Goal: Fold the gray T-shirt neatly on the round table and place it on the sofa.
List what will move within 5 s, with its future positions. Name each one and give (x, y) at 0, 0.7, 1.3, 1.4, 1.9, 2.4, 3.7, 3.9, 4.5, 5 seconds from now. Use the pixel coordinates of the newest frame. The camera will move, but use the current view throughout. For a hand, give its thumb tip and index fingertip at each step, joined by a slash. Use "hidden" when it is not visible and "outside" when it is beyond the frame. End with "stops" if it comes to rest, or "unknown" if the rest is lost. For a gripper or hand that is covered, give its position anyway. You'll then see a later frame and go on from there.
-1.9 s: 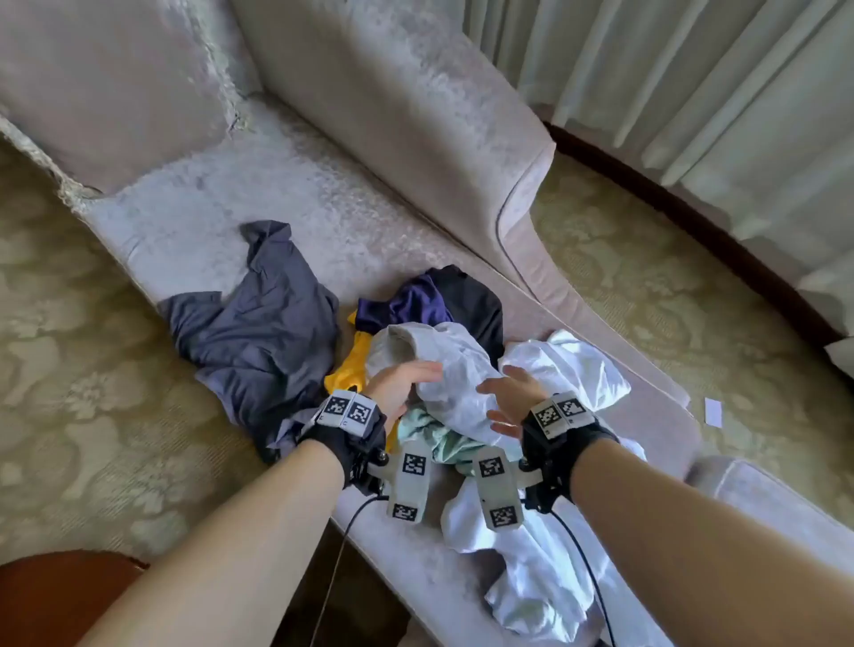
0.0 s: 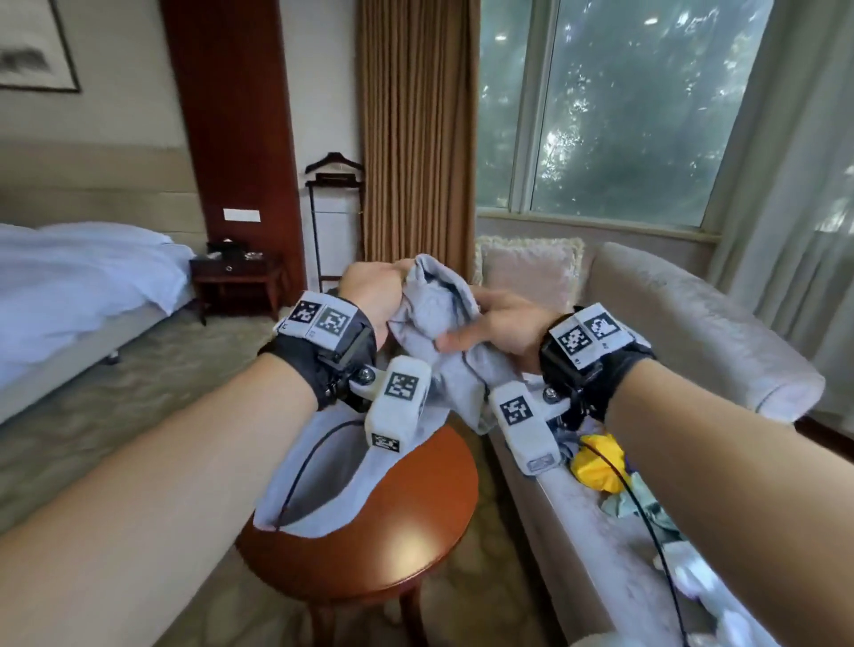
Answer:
gray printed T-shirt: (434, 360) (356, 403) (354, 433) (351, 433) (359, 448) (352, 471) (384, 451) (380, 447) (305, 510) (339, 508)
left hand: (411, 269)/(413, 275) (280, 325)/(263, 342) (299, 292)/(284, 298) (324, 325)/(281, 326) (297, 298)/(287, 310) (375, 375)/(332, 306) (342, 392)/(340, 381) (316, 336)/(307, 336) (224, 340)/(187, 381) (273, 400)/(229, 418)
right hand: (435, 345)/(422, 316) (351, 307)/(364, 318) (434, 322)/(424, 318) (447, 319)/(443, 319) (398, 342)/(406, 325) (354, 341)/(365, 338) (355, 320)/(345, 314) (375, 310)/(363, 302) (406, 408)/(411, 395) (421, 386)/(446, 401)

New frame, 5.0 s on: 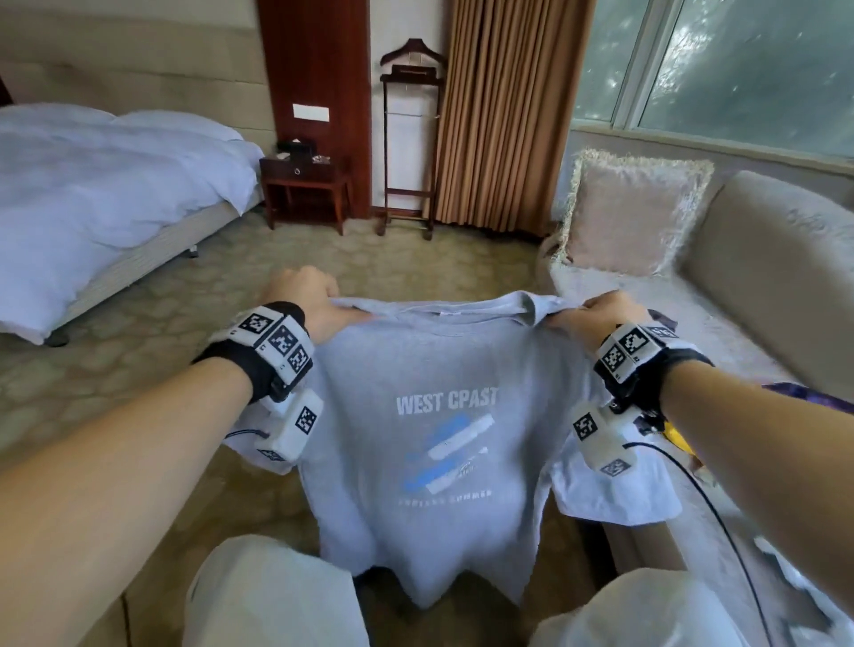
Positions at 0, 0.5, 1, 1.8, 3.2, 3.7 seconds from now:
gray printed T-shirt: (440, 434) (439, 420) (428, 419) (449, 434) (423, 422) (413, 413)
left hand: (378, 308)/(332, 322) (354, 319)/(346, 328) (385, 333)/(357, 327) (456, 385)/(430, 372) (316, 369)/(325, 377) (345, 360)/(342, 352)
right hand: (545, 316)/(572, 337) (504, 327)/(518, 338) (508, 350)/(533, 345) (569, 404)/(567, 406) (330, 418)/(345, 374) (356, 386)/(372, 357)

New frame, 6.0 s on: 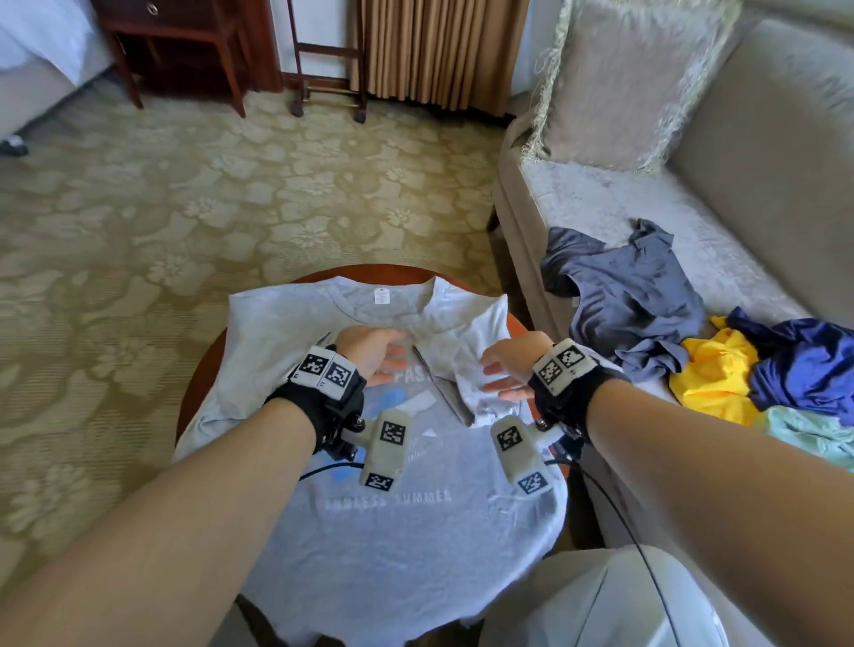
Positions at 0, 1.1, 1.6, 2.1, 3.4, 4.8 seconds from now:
gray printed T-shirt: (407, 454) hidden (383, 391) (380, 474) (388, 461) (380, 488)

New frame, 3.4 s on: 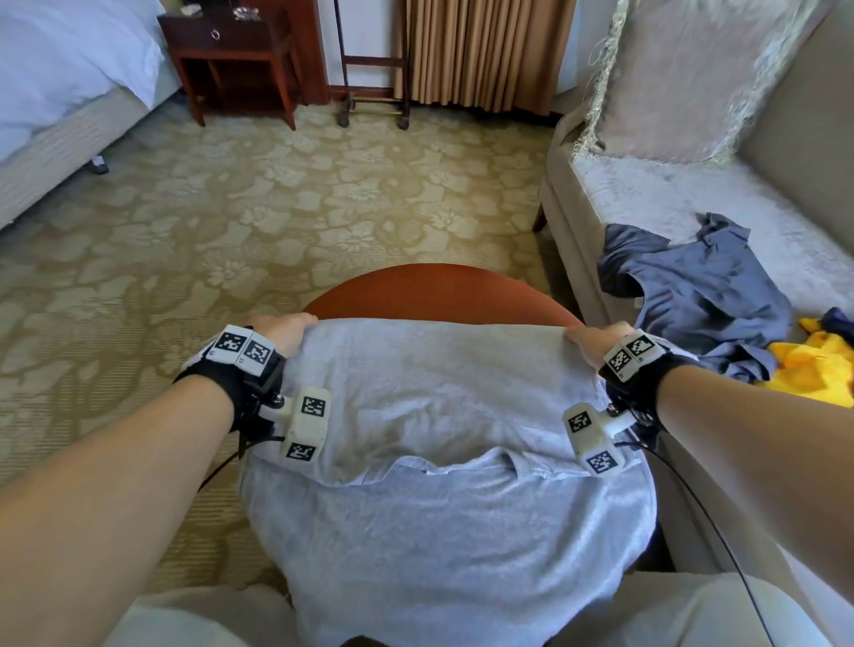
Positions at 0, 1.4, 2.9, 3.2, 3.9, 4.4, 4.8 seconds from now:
gray printed T-shirt: (447, 467) (444, 495) (448, 385) (449, 379) (435, 373) (432, 371) (426, 398)
left hand: (321, 321)/(301, 335) (270, 515)/(283, 534) (274, 284)/(282, 292) (296, 305)/(293, 319) (316, 353)/(285, 321) (331, 412)/(327, 369) (345, 436)/(319, 407)
right hand: (572, 326)/(603, 340) (628, 560)/(636, 560) (646, 322)/(637, 320) (612, 341)/(605, 335) (571, 344)/(583, 346) (503, 395)/(528, 363) (441, 414)/(486, 378)

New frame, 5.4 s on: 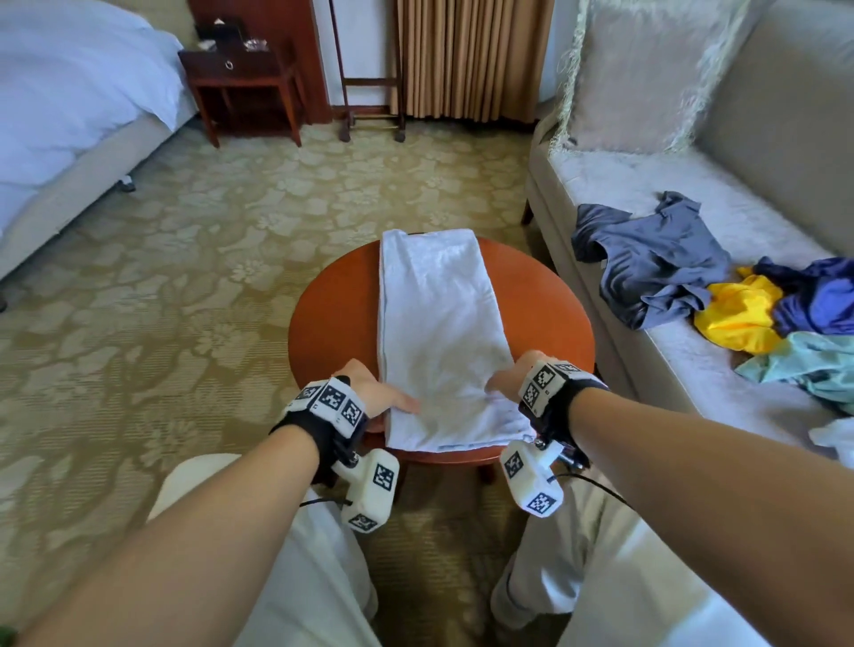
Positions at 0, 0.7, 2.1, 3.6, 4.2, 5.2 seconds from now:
gray printed T-shirt: (443, 340) (449, 363) (428, 329) (442, 344) (448, 345) (448, 352)
left hand: (428, 415)/(388, 405) (399, 380)/(404, 385) (391, 286)/(371, 299) (391, 367)/(374, 315) (386, 366)/(393, 340) (391, 315)/(374, 345)
right hand: (494, 390)/(527, 372) (536, 396)/(535, 404) (459, 271)/(474, 292) (508, 354)/(526, 320) (519, 375)/(517, 361) (502, 317)/(514, 338)

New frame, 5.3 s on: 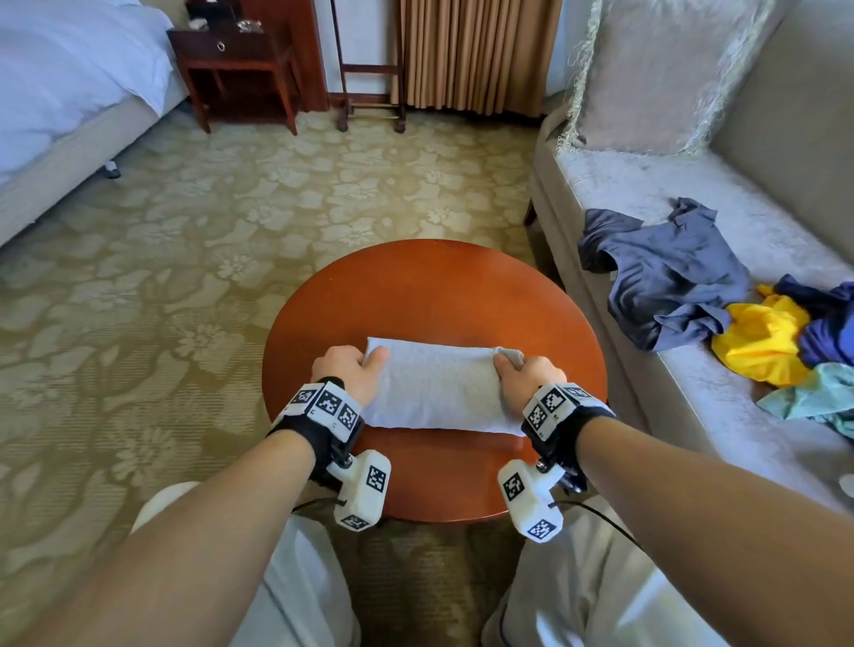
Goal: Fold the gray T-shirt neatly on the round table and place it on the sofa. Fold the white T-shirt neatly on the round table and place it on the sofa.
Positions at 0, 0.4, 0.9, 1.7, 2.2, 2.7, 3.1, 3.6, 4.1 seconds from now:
gray printed T-shirt: (440, 387) (431, 386) (446, 392) (634, 428) outside outside outside outside outside
white T-shirt: (847, 486) (847, 486) (847, 486) (847, 486) (847, 486) (847, 486) (847, 486) outside outside
left hand: (380, 346)/(360, 382) (405, 350)/(371, 326) (418, 374)/(372, 375) (600, 385)/(529, 362) outside/(814, 506) outside/(820, 491) outside/(842, 531) outside outside
right hand: (501, 353)/(514, 379) (457, 358)/(482, 321) (500, 371)/(527, 361) (694, 436)/(703, 449) outside outside outside outside outside

